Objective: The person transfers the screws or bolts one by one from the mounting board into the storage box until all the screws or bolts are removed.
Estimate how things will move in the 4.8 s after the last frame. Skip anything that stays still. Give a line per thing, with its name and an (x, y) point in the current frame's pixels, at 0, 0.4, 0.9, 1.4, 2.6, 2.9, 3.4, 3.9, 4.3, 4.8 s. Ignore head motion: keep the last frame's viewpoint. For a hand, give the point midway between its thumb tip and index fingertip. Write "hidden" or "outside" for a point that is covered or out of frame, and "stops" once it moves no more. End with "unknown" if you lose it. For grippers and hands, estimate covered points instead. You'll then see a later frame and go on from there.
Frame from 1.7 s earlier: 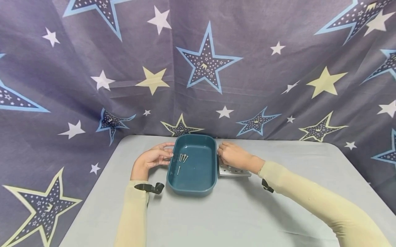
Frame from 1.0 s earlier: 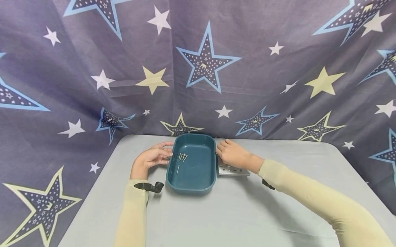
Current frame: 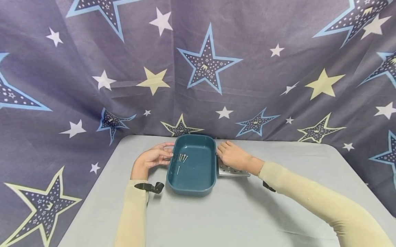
small silver screw: hidden hidden hidden hidden hidden (222, 156) (222, 155) (221, 152) (217, 144) (211, 138)
right hand: (215, 154) (216, 153) (215, 153) (215, 152) (216, 153) (218, 153) (218, 151) (219, 146) (214, 142) (210, 138)

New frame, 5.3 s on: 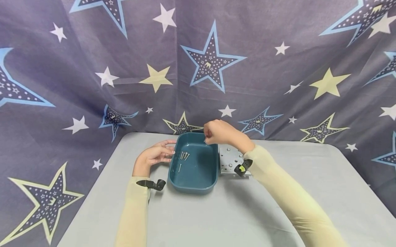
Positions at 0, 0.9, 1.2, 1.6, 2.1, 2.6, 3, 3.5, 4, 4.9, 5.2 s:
small silver screw: (205, 141) hidden hidden (189, 155) (189, 158) stops
right hand: (203, 139) (193, 145) (190, 148) (185, 151) (187, 153) stops

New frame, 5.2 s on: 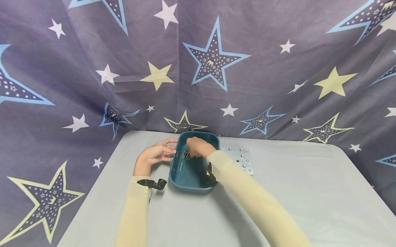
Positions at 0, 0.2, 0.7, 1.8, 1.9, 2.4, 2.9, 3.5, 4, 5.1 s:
right hand: (188, 154) (187, 154) (193, 149) (229, 146) (231, 147) (239, 156) (240, 159) stops

